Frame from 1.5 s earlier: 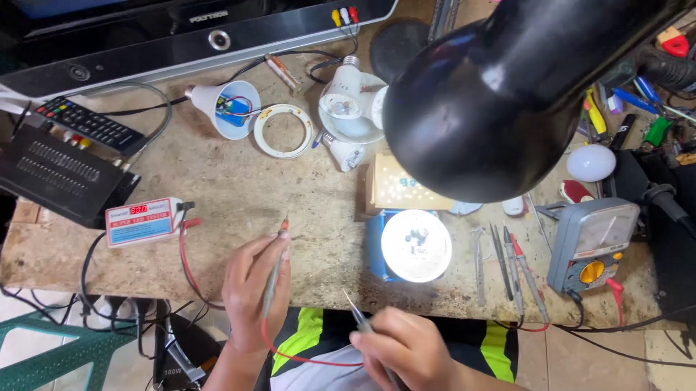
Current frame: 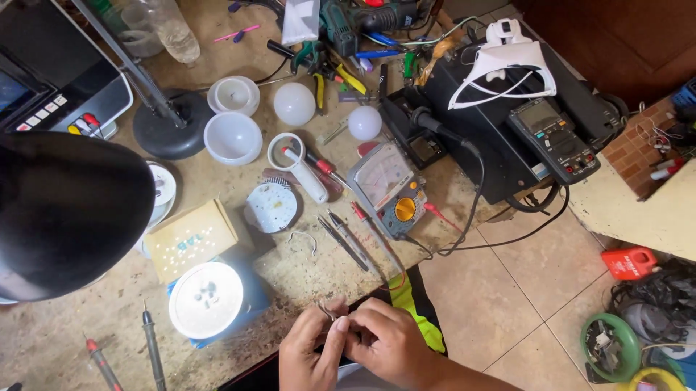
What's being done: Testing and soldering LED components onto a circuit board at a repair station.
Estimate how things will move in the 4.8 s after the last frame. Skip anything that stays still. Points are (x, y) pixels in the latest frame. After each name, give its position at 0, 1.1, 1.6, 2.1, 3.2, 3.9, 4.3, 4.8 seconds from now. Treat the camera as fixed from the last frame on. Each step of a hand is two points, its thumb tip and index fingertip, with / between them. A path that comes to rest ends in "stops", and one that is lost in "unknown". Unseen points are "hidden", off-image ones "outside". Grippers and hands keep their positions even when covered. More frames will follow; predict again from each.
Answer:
metal tweezers: (329, 314) (233, 342) (34, 336) outside outside outside (20, 348) (18, 349)
soldering iron: (440, 129) (446, 125) (466, 138) hidden (292, 271) stops
round white LED circuit board: (207, 300) (207, 300) (207, 300) (207, 300) (194, 304) (192, 303) stops
left hand: (342, 321)/(344, 308) (266, 354)/(266, 318) (104, 346)/(128, 327) (118, 320)/(112, 292) (124, 327)/(108, 317) (130, 339)/(110, 328) (152, 338)/(124, 346) (153, 336)/(137, 335)
right hand: (342, 326)/(352, 329) (442, 135)/(455, 123) (482, 175)/(474, 161) unknown

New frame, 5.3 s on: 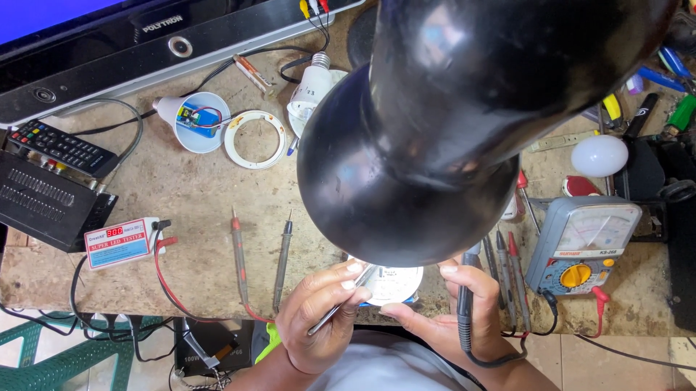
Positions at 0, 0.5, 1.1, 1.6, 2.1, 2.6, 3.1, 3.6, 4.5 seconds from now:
metal tweezers: (340, 301) (340, 301) (340, 300) (319, 287) (311, 251) (318, 253) (306, 201) (335, 271) (326, 263)
soldering iron: (465, 289) (465, 289) (467, 289) (485, 281) (598, 270) (595, 280) (574, 288) (570, 292) (459, 291)
left hand: (361, 296)/(347, 288) (360, 296)/(349, 289) (357, 296)/(350, 289) (341, 280)/(333, 277) (335, 249)/(326, 243) (341, 251)/(332, 244) (320, 199)/(317, 197) (345, 271)/(341, 261) (340, 261)/(333, 256)
right hand: (393, 313)/(452, 274) (393, 315)/(453, 276) (392, 318)/(453, 275) (431, 306)/(465, 272) (637, 322)/(636, 277) (616, 304)/(626, 275) (590, 298)/(592, 280) (591, 304)/(593, 284) (387, 312)/(444, 262)

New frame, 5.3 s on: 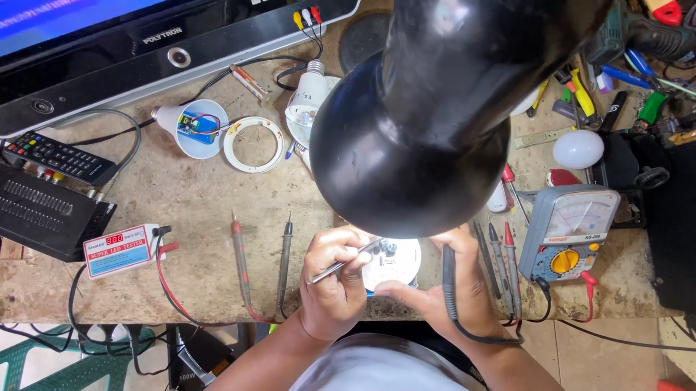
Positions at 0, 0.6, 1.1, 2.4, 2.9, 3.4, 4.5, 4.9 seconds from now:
metal tweezers: (343, 262) (347, 261) (350, 259) (344, 254) (339, 248) (333, 243) (325, 230) (327, 230)
soldering iron: (449, 263) (459, 260) (447, 261) (605, 267) (521, 267) (521, 265) (502, 257) (502, 256)
left hand: (353, 262)/(349, 254) (353, 263)/(348, 253) (355, 262)/(351, 253) (353, 254)/(350, 249) (352, 247)/(350, 243) (349, 241)/(345, 237) (339, 228)/(334, 224) (341, 228)/(336, 225)
right hand: (380, 294)/(436, 232) (391, 285)/(444, 224) (393, 283)/(442, 218) (614, 295)/(626, 269) (536, 276)/(518, 254) (529, 270)/(516, 252) (502, 259)/(492, 245) (506, 260)/(492, 245)

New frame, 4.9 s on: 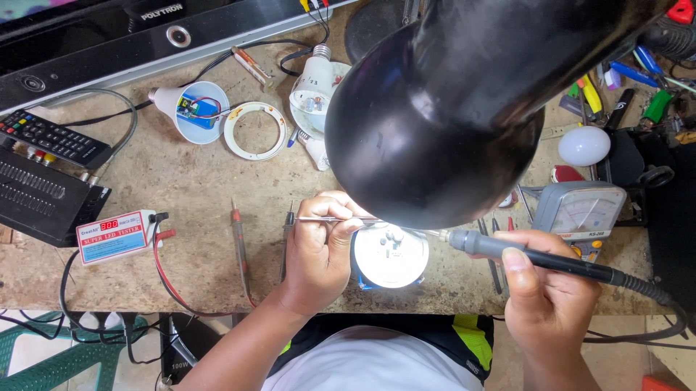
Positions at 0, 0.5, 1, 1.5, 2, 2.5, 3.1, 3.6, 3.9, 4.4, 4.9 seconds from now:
metal tweezers: (334, 219) (336, 221) (342, 225) (345, 227) (346, 230) (349, 233) (351, 234) (351, 234) (353, 236) (348, 234) (299, 231)
soldering iron: (511, 251) (513, 247) (513, 247) (514, 246) (513, 247) (513, 246) (512, 246) (539, 248) (541, 251) (545, 252) (524, 277)
left hand: (348, 218)/(343, 215) (349, 219)/(344, 216) (355, 223)/(350, 222) (356, 224)/(351, 223) (359, 228)/(354, 227) (359, 230)/(355, 228) (361, 234)/(360, 232) (362, 233)/(361, 230) (362, 236)/(360, 231) (360, 235)/(358, 230) (307, 232)/(303, 228)
right hand: (516, 254)/(501, 239) (514, 248)/(502, 235) (512, 248)/(498, 234) (513, 246)/(497, 234) (512, 247)/(496, 236) (511, 245)/(498, 233) (512, 247)/(498, 233) (543, 253)/(529, 238) (544, 255)/(530, 239) (550, 257)/(537, 241) (496, 269)/(498, 252)

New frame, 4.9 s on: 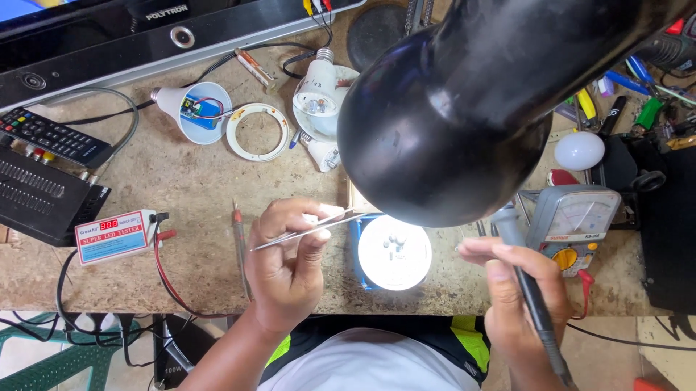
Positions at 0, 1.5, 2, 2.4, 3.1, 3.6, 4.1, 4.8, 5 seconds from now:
metal tweezers: (307, 230) (341, 233) (341, 231) stops
soldering iron: (526, 277) (518, 262) (518, 263) (516, 263) (513, 265) (515, 253) stops
left hand: (314, 231)/(311, 227) (360, 232)/(357, 229) (359, 231)/(359, 227) (359, 229)/(357, 225) (359, 226)/(354, 222) stops
right hand: (498, 269)/(500, 253) (519, 262)/(502, 246) (519, 263)/(505, 246) (517, 264)/(503, 247) (511, 265)/(499, 251) (513, 251)/(494, 244) (513, 246)/(496, 237) stops

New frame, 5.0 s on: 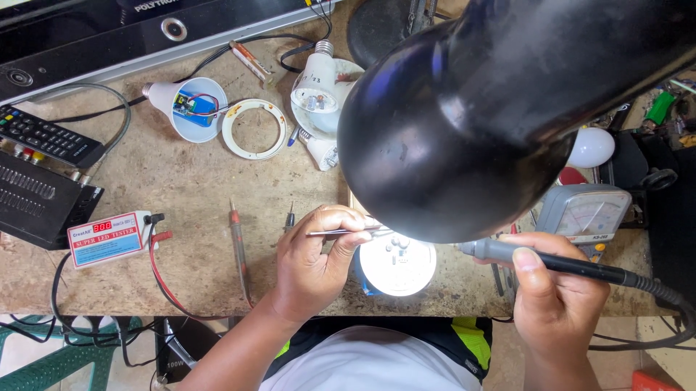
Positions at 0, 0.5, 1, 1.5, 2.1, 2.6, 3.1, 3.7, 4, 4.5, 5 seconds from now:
metal tweezers: (343, 231) (342, 231) (343, 231) (344, 232) (344, 233) (344, 232) (341, 232) (287, 248) (304, 252) (331, 250) (331, 280)
soldering iron: (526, 256) (526, 256) (526, 256) (526, 256) (546, 257) (571, 263) (530, 280) (462, 279) (471, 277) (461, 269) (468, 251)
left hand: (361, 229)/(358, 227) (361, 230)/(358, 228) (361, 229)/(358, 227) (363, 230)/(359, 228) (362, 230)/(359, 228) (361, 229)/(359, 226) (359, 232)/(356, 226) (288, 246)/(285, 234) (311, 249)/(289, 220) (340, 250)/(320, 214) (319, 344)/(307, 332)
right hand: (521, 253)/(503, 242) (521, 252)/(503, 244) (524, 254)/(507, 243) (521, 252)/(502, 242) (542, 256)/(527, 241) (571, 265)/(563, 241) (464, 291)/(505, 247) (385, 299)/(448, 249) (402, 295)/(447, 241) (384, 300)/(439, 238) (421, 308)/(443, 231)

